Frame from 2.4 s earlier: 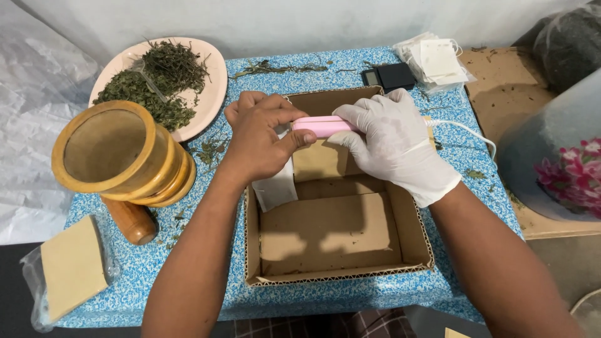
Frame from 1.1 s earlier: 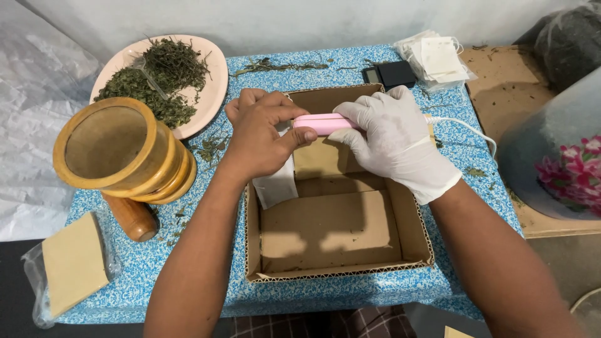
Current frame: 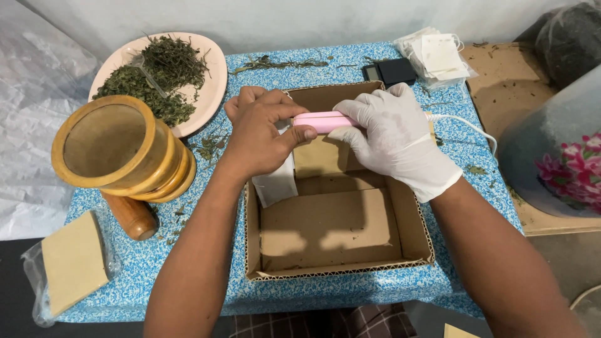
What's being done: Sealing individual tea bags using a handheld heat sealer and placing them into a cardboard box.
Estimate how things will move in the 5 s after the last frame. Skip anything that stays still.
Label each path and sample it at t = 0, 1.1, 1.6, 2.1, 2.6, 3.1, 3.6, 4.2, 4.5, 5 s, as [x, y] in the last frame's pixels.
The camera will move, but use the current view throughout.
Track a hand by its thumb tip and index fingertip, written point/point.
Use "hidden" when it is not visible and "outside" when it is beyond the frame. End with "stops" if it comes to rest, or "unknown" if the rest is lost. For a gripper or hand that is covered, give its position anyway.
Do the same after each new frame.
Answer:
pink handheld heat sealer: [329, 121] [327, 121] [328, 121] [364, 95] [461, 133] [488, 169] [483, 163] [476, 153] stops
tan kraft paper pouch: [319, 155] [319, 155] [319, 155] [332, 146] [332, 146] [332, 146] [332, 146] [314, 143] [315, 141] [340, 92]
left hand: [319, 129]/[312, 121] [319, 129]/[312, 121] [319, 129]/[312, 120] [331, 117]/[326, 60] [416, 131]/[443, 97] [472, 145]/[470, 149] [380, 94]/[385, 60] [272, 123]/[273, 98] [282, 128]/[284, 104] [318, 108]/[320, 84]
right hand: [328, 136]/[339, 117] [328, 135]/[339, 118] [329, 136]/[340, 118] [358, 124]/[371, 75] [443, 159]/[463, 127] [464, 188]/[493, 168] [399, 136]/[406, 100] [312, 130]/[322, 107] [333, 117]/[332, 112] [368, 87]/[390, 58]

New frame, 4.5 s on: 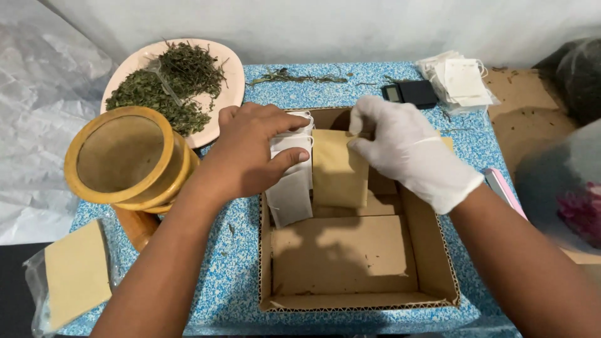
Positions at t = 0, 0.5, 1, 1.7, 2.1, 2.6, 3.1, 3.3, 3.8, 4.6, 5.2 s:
tan kraft paper pouch: [340, 169] [373, 125] [364, 137] [358, 139] [359, 141] [353, 132] stops
white tea bag with string: [290, 200] [290, 200] [290, 200] [290, 200] [290, 200] [290, 200] [292, 203] [299, 195] [352, 196] [357, 186] [356, 187]
left hand: [305, 153]/[308, 127] [344, 135]/[347, 110] [353, 123]/[357, 123] [330, 118]/[335, 125] [335, 118]/[337, 127] [315, 148]/[314, 145] [273, 192]/[266, 193] [283, 184]/[274, 196] [324, 183]/[321, 200] [338, 168]/[328, 180] [342, 177]/[330, 189]
right hand: [358, 143]/[358, 139] [402, 121]/[430, 95] [381, 127]/[373, 118] [374, 125]/[372, 120] [376, 127]/[373, 119] [348, 158]/[344, 146] [329, 191]/[309, 180] [330, 187]/[311, 163] [357, 192]/[343, 151] [374, 175]/[373, 169] [370, 176]/[364, 167]

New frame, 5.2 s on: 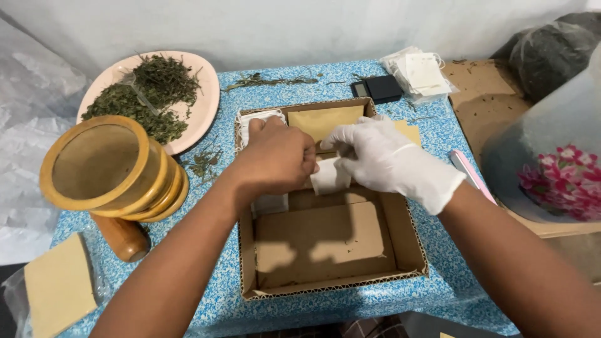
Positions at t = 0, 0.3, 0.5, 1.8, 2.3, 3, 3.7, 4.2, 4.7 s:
pink handheld heat sealer: [470, 176] [470, 176] [470, 176] [484, 190] [490, 151] [347, 105] [347, 113] [357, 123] [352, 137]
white tea bag with string: [330, 176] [329, 172] [330, 174] [336, 172] [336, 172] [336, 172] [332, 176] [314, 161] [309, 158]
left hand: [312, 166]/[302, 177] [311, 161]/[309, 153] [324, 160]/[323, 148] [463, 166]/[470, 171] [441, 154]/[460, 128] [327, 175]/[323, 158] [317, 162]/[320, 147] [304, 150]/[299, 116] [304, 147]/[281, 128]
right hand: [340, 163]/[334, 155] [342, 158]/[340, 149] [353, 161]/[349, 150] [460, 211]/[481, 181] [462, 175]/[487, 129] [357, 124]/[356, 92] [355, 129]/[357, 101] [364, 148]/[366, 110] [365, 153]/[355, 117]

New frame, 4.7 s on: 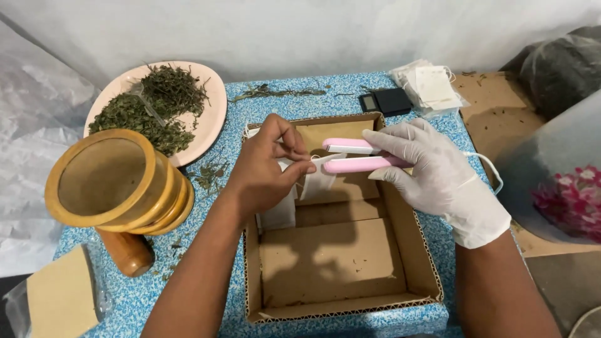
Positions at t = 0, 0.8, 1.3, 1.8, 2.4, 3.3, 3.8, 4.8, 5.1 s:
pink handheld heat sealer: [364, 157] [360, 160] [361, 158] [365, 154] [350, 160] [340, 157] [336, 157] stops
white tea bag with string: [318, 177] [330, 177] [332, 178] [335, 171] [329, 180] [327, 176] [319, 177] stops
left hand: [314, 165]/[291, 146] [315, 166]/[322, 152] [317, 165]/[309, 164] [314, 170]/[307, 155] [311, 173]/[311, 139] [305, 169]/[308, 142] [301, 168]/[305, 137] [308, 168]/[302, 141] [309, 169]/[303, 141]
right hand: [376, 172]/[367, 136] [373, 173]/[366, 144] [375, 171]/[369, 140] [379, 166]/[374, 137] [360, 178]/[358, 142] [354, 169]/[348, 138] [348, 172]/[343, 137] stops

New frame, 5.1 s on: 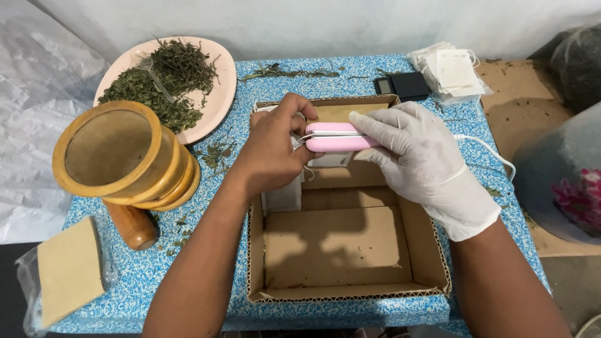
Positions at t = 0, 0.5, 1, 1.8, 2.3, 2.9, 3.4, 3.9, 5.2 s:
left hand: [317, 151]/[312, 121] [316, 154]/[311, 123] [321, 160]/[314, 125] [335, 152]/[333, 135] [336, 150]/[330, 121] [332, 149]/[328, 138] [333, 148]/[328, 137] [333, 148]/[327, 140] [327, 147]/[322, 137]
right hand: [356, 154]/[352, 118] [356, 154]/[353, 119] [357, 152]/[355, 118] [355, 151]/[361, 119] [354, 154]/[363, 128] [366, 150]/[361, 117] [377, 148]/[374, 123] [376, 143]/[383, 126] [361, 145]/[353, 113]

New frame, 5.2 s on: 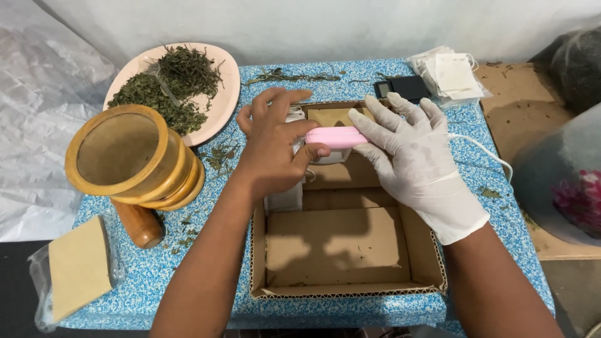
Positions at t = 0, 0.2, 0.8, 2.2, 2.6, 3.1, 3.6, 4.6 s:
right hand: [360, 146]/[352, 115] [361, 144]/[355, 111] [362, 146]/[353, 110] [348, 169]/[352, 113] [350, 170]/[353, 112] [349, 170]/[351, 112] [348, 171]/[353, 113] [351, 138]/[354, 114]

